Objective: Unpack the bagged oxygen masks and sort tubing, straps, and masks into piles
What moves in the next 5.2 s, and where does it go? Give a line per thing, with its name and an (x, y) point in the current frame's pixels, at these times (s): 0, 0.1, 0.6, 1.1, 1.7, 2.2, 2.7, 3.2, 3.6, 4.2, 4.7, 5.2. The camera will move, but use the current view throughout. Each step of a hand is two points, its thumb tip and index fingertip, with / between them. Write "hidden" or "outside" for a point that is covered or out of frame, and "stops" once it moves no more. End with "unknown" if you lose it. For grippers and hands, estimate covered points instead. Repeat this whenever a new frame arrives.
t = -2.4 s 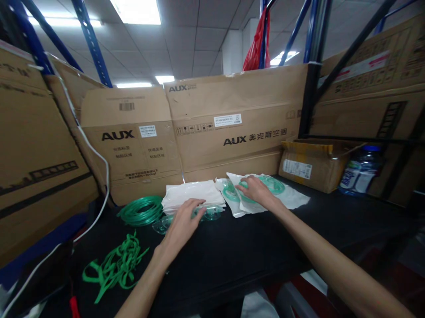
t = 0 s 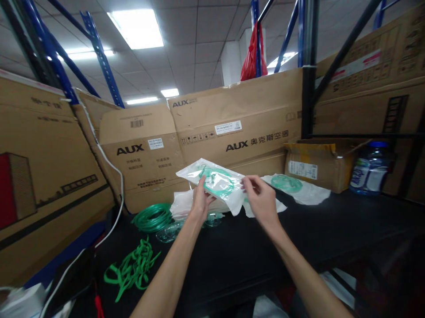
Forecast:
white and clear plastic pouch: (214, 183) (213, 185) (217, 189) (200, 183) (204, 197) (205, 194) (201, 198) (200, 200) stops
coil of green tubing: (218, 184) (217, 184) (219, 189) (241, 197) (301, 175) (293, 181) (276, 195) (242, 232) (235, 246) (231, 249) (231, 251) (227, 253)
clear green oxygen mask: (209, 177) (207, 178) (211, 181) (225, 194) (273, 173) (269, 180) (251, 191) (218, 223) (209, 246) (212, 247) (216, 252) (210, 255)
green elastic strap: hidden hidden (208, 176) (218, 197) (265, 180) (259, 191) (248, 214) (224, 254) (225, 271) (231, 277) (234, 282) (231, 287)
left hand: (207, 177)/(212, 177) (203, 178)/(208, 177) (198, 182)/(211, 182) (187, 184)/(192, 186) (207, 198)/(204, 198) (206, 204)/(204, 200) (195, 202)/(192, 197) (209, 199)/(205, 198) (213, 197)/(211, 197) (213, 233)/(217, 239) (216, 241)/(222, 252) (216, 254)/(218, 251)
right hand: (242, 182)/(237, 185) (249, 184)/(245, 190) (237, 196)/(242, 210) (250, 196)/(253, 202) (303, 179)/(301, 185) (296, 186)/(292, 192) (288, 205)/(281, 210) (253, 232)/(255, 247) (247, 235)/(251, 241) (225, 240)/(218, 240) (225, 242)/(221, 247) (223, 244)/(216, 251)

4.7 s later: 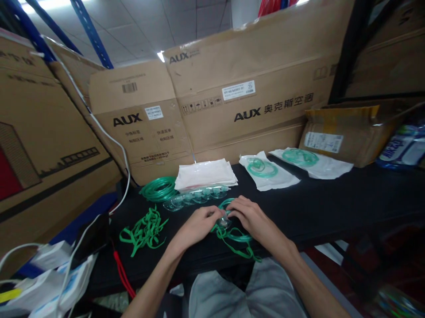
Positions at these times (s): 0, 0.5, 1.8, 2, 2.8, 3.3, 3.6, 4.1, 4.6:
coil of green tubing: (236, 220) (232, 222) (239, 220) (252, 214) (188, 174) (150, 178) (157, 182) (141, 191) hidden
clear green oxygen mask: (221, 221) (215, 223) (215, 222) (213, 223) (214, 224) (216, 224) (217, 224) (212, 223) (213, 217)
left hand: (221, 211)/(226, 221) (220, 222)/(223, 220) (215, 213)/(221, 214) (216, 213)/(220, 213) (218, 217)/(223, 215) (219, 217)/(223, 215) (219, 219)/(224, 215) (217, 216)/(219, 211) (226, 224)/(213, 207)
right hand: (230, 212)/(226, 217) (228, 214)/(221, 220) (253, 206)/(247, 204) (259, 198)/(255, 196) (186, 160)/(176, 160) (137, 171)/(140, 168) (144, 174)/(145, 170) (164, 181)/(163, 182) (220, 215)/(215, 213)

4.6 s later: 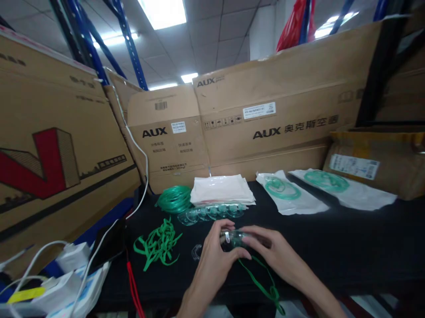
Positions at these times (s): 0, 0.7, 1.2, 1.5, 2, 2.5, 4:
clear green oxygen mask: (232, 238) (255, 222) (261, 223) (261, 222) (261, 221) (255, 228) (274, 219)
green elastic strap: (263, 284) (245, 255) (242, 229) (241, 232) (236, 236) (243, 253) (231, 219)
left hand: (247, 248)/(233, 226) (249, 234)/(253, 233) (236, 219)/(240, 223) (244, 228)/(249, 222) (228, 214)/(231, 214) (243, 226)/(246, 224) (219, 210)/(223, 211)
right hand: (241, 237)/(235, 233) (251, 226)/(250, 219) (255, 225)/(260, 226) (255, 225)/(259, 225) (258, 223)/(260, 223) (252, 233)/(252, 222) (267, 224)/(274, 216)

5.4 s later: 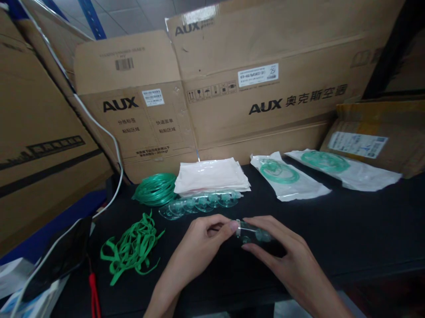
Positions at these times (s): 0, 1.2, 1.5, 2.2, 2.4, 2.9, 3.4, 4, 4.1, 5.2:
clear green oxygen mask: (252, 232) (251, 237) (250, 233) (257, 235) (260, 231) (262, 229) (255, 225) (245, 231) (243, 234) (247, 233)
metal nose clip: (238, 229) (240, 235) (239, 230) (251, 229) (253, 222) (253, 220) (245, 218) (234, 226) (233, 230) (240, 235)
left hand: (238, 222)/(242, 234) (240, 227)/(250, 234) (242, 227)/(249, 227) (246, 230)/(248, 227) (249, 226)/(248, 227) (252, 229)/(253, 230) (246, 221)/(242, 225) (238, 214)/(234, 229) (233, 215)/(231, 234) (240, 230)/(237, 226)
right hand: (246, 240)/(243, 224) (247, 245)/(244, 237) (247, 242)/(244, 227) (254, 233)/(249, 224) (256, 229)/(251, 221) (256, 228)/(251, 219) (253, 228)/(244, 215) (246, 246)/(240, 226) (245, 246)/(240, 227) (246, 235)/(241, 223)

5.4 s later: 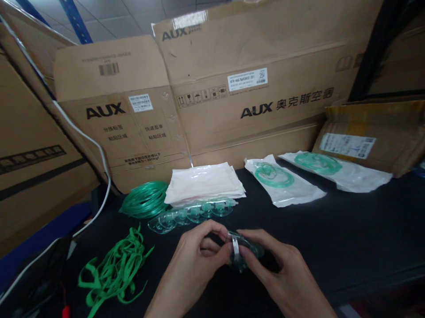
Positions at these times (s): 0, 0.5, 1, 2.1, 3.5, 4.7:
clear green oxygen mask: (243, 248) (251, 242) (252, 246) (251, 255) (244, 252) (223, 206)
metal nose clip: (236, 249) (243, 233) (245, 234) (240, 251) (173, 274) hidden
left hand: (234, 243)/(228, 239) (242, 241)/(245, 246) (246, 239)/(247, 248) (243, 265)/(243, 243) (179, 289)/(184, 257) (217, 209)/(220, 204)
right hand: (240, 248)/(234, 238) (250, 241)/(242, 230) (252, 245)/(242, 234) (246, 247)/(240, 242) (242, 255)/(238, 242) (233, 211)/(219, 198)

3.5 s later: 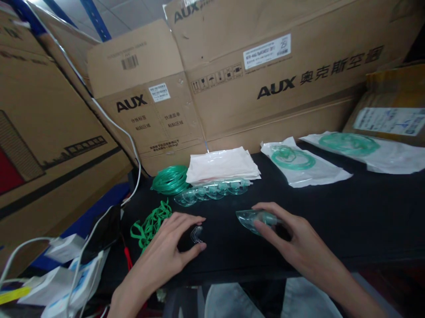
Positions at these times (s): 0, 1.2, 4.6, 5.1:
clear green oxygen mask: (256, 221) (238, 185) hidden hidden
white and clear plastic pouch: (301, 164) (301, 164) (220, 163) (225, 161)
oxygen mask with green tubing and strap: (292, 157) (292, 157) (328, 198) hidden
left hand: (202, 244)/(205, 222) (232, 187)/(235, 183) (202, 162)/(202, 156) (224, 173)/(211, 161)
right hand: (255, 222)/(252, 214) (247, 189)/(234, 178) (368, 218)/(352, 208) unknown

